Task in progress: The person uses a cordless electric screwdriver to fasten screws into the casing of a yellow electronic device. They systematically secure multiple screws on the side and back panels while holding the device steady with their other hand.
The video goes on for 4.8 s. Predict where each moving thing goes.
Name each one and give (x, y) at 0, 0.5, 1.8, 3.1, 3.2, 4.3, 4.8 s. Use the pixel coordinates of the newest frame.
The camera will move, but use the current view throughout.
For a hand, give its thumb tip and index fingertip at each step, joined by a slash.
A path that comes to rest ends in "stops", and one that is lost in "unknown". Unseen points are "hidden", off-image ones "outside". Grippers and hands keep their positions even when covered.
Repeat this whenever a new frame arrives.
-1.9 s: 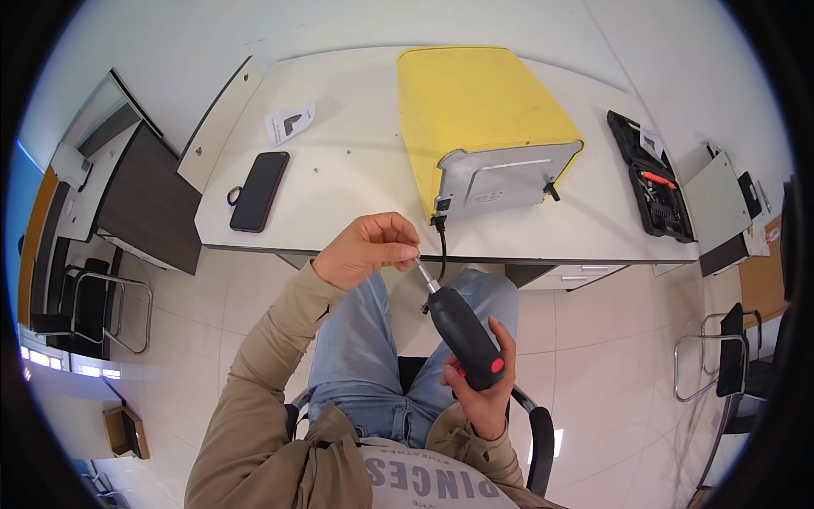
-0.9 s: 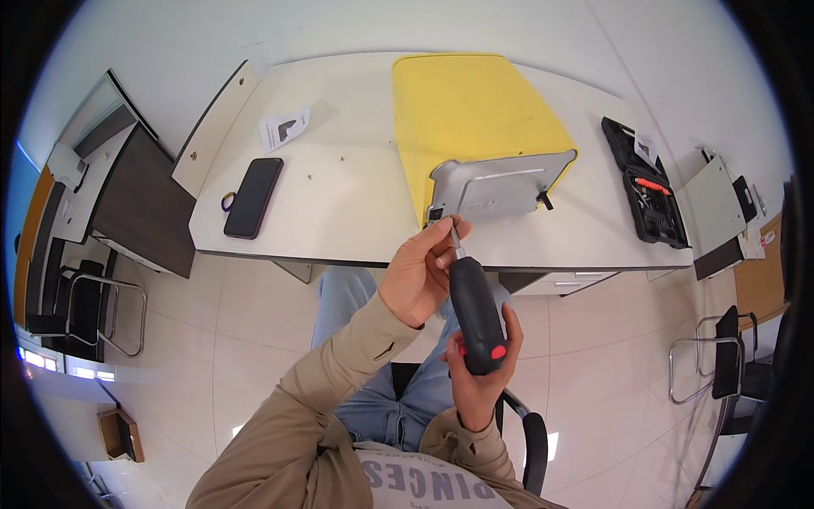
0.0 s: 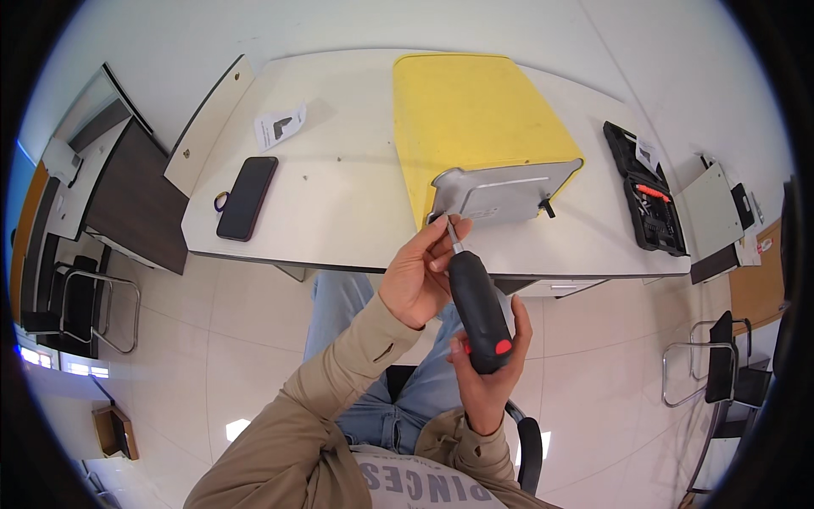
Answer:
left hand: (438, 220)/(452, 219) (365, 154)/(379, 156) (453, 76)/(431, 49) stops

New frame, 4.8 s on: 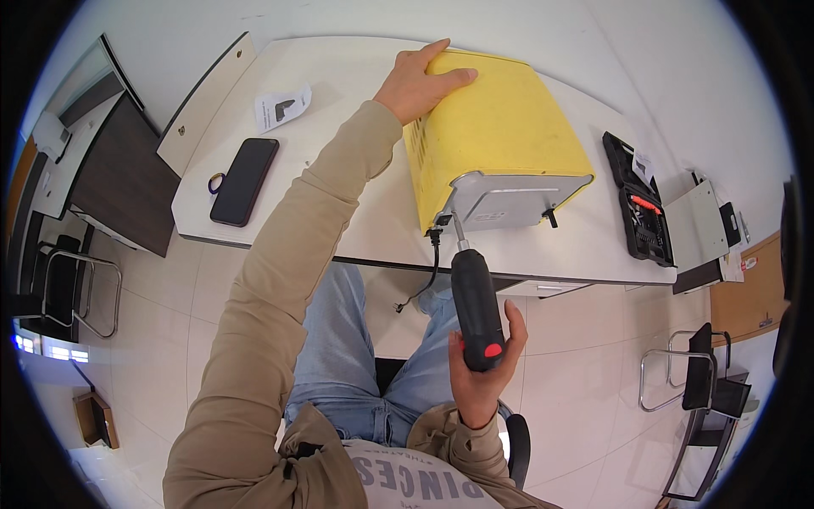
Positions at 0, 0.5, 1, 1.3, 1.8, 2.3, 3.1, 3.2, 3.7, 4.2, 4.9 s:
black cordless electric screwdriver: (477, 309) (485, 306) (480, 328) (478, 335) (466, 338) (465, 357) (461, 356) (460, 356) (474, 360) (516, 334) (546, 286)
small metal screw: hidden hidden (309, 163) (320, 173) (341, 195) (434, 261) (425, 264) (424, 266) (441, 277) (504, 237) (526, 172)
right hand: (451, 338)/(511, 302) (463, 335)/(521, 300) (452, 359)/(502, 322) (449, 367)/(498, 329) (442, 370)/(494, 333) (440, 388)/(496, 346) (437, 387)/(502, 344) (437, 390)/(500, 342) (454, 392)/(512, 343) (481, 367)/(543, 326) (511, 318)/(574, 279)

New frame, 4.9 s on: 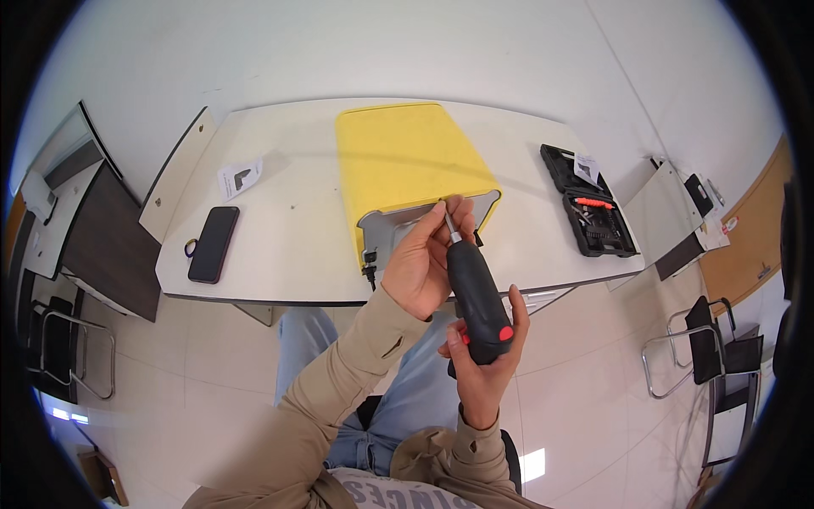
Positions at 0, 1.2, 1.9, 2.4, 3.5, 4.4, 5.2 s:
black cordless electric screwdriver: (478, 300) (482, 295) (489, 292) (492, 288) (492, 290) (492, 289) (501, 308)
left hand: (437, 206)/(455, 200) (410, 215)/(398, 179) (405, 219)/(438, 198) (408, 214)/(440, 193) (416, 213)/(435, 180) (416, 214)/(434, 182) (409, 218)/(443, 198)
right hand: (449, 335)/(508, 289) (473, 337)/(522, 277) (479, 333)/(533, 268) (481, 329)/(534, 261) (474, 328)/(524, 278) (473, 328)/(519, 282) (475, 341)/(529, 299)

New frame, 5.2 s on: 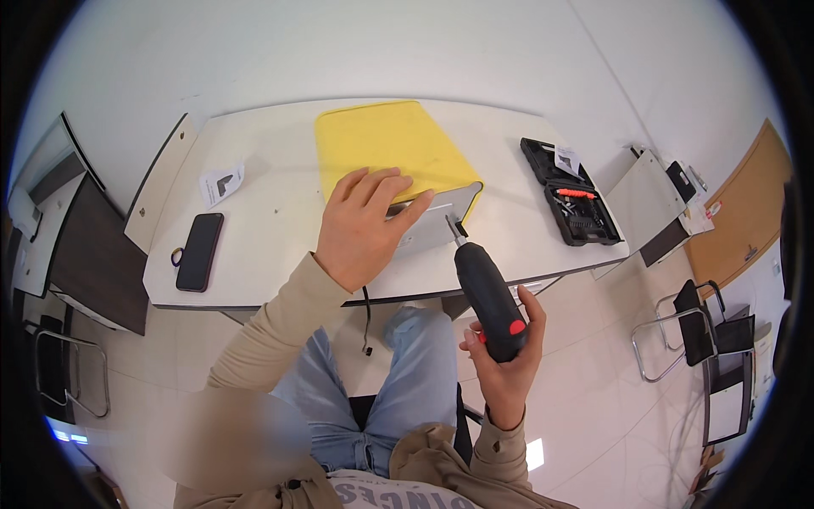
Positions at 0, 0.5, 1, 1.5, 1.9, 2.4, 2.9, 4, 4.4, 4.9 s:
black cordless electric screwdriver: (490, 300) (516, 309) (505, 321) (484, 332) (458, 351) (450, 358) (421, 369) (401, 405) (410, 410) (500, 338)
yellow device with gray back panel: (392, 176) (390, 178) (384, 179) (370, 182) stops
small metal screw: (277, 210) (277, 210) (277, 210) (277, 210) (267, 217) (256, 224) (343, 323) (347, 361) (357, 368) (312, 302)
left hand: (393, 216)/(426, 194) (390, 214)/(416, 191) (363, 211)/(385, 191) (232, 177)/(234, 161) (273, 213)/(274, 211) (246, 214)/(246, 210) (330, 320)/(337, 318) (338, 362)/(343, 363) (351, 372)/(355, 373) (310, 304)/(306, 306)
right hand: (465, 334)/(517, 290) (491, 337)/(536, 302) (483, 346)/(521, 316) (465, 358)/(495, 328) (442, 378)/(469, 346) (434, 384)/(461, 350) (406, 401)/(433, 362) (387, 438)/(414, 399) (395, 443)/(420, 403) (482, 355)/(487, 331)

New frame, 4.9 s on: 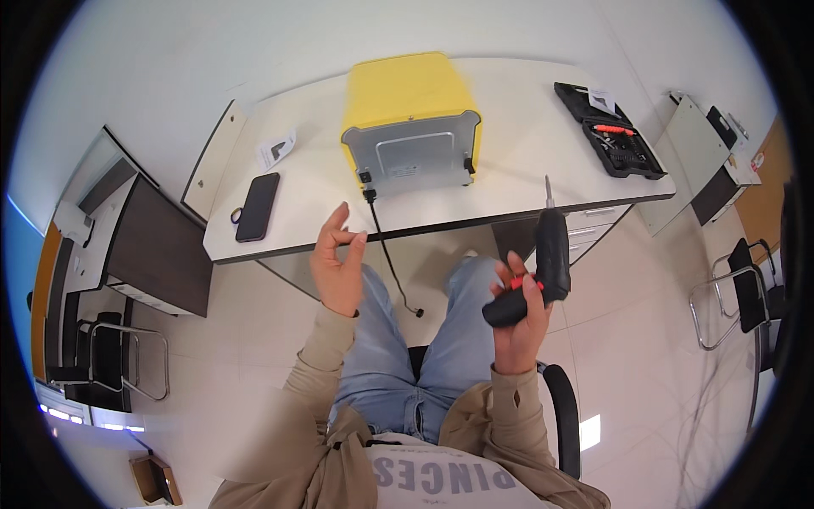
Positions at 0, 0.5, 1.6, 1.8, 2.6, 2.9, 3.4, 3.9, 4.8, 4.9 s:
black cordless electric screwdriver: (548, 261) (519, 170) (511, 127) (505, 115) (510, 134) (517, 139) (520, 142) stops
yellow device with gray back panel: (410, 120) (410, 120) (410, 105) (407, 101) (416, 114) (420, 111) (424, 117) stops
small metal screw: (364, 235) (384, 217) (373, 179) (369, 169) (388, 201) (395, 207) (398, 215) (391, 215) hidden hidden
left hand: (362, 236)/(358, 239) (383, 217)/(378, 224) (371, 179)/(368, 185) (368, 170)/(364, 175) (387, 202)/(384, 201) (393, 209)/(389, 208) (394, 216)/(390, 216) (389, 215)/(387, 216) (305, 189)/(308, 187) (305, 189)/(308, 188)
right hand: (531, 277)/(536, 256) (502, 182)/(513, 162) (493, 143)/(506, 119) (487, 132)/(501, 107) (483, 153)/(499, 133) (487, 156)/(500, 140) (494, 159)/(512, 144) (495, 162)/(509, 145) (501, 160)/(516, 145) (502, 159)/(517, 145)

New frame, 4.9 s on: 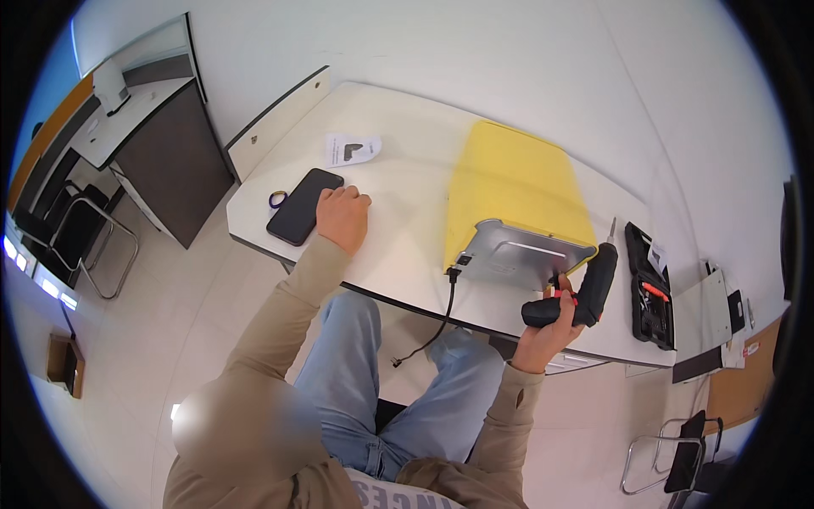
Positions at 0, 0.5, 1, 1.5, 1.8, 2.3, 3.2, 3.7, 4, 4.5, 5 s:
black cordless electric screwdriver: (594, 288) (594, 286) (596, 285) (603, 288) (605, 289) (598, 296) (578, 295) (574, 303) (573, 304) (570, 303) (567, 299)
small metal screw: hidden hidden hidden hidden hidden hidden hidden hidden (526, 282) (504, 288) (497, 300)
left hand: (363, 207)/(367, 207) (362, 209)/(366, 207) (513, 305)/(522, 283) (534, 304)/(538, 269) (499, 283)/(459, 228) (489, 281)/(463, 231) (541, 281)/(546, 276) (531, 281)/(534, 276) (520, 286)/(521, 276) (497, 291)/(506, 278) (486, 302)/(499, 292)
right hand: (569, 293)/(585, 283) (571, 294)/(589, 281) (571, 292)/(587, 280) (579, 295)/(584, 280) (581, 295)/(589, 282) (577, 301)/(590, 287) (553, 301)/(570, 285) (551, 310)/(566, 292) (549, 311)/(566, 294) (550, 308)/(564, 290) (548, 303)/(560, 291)

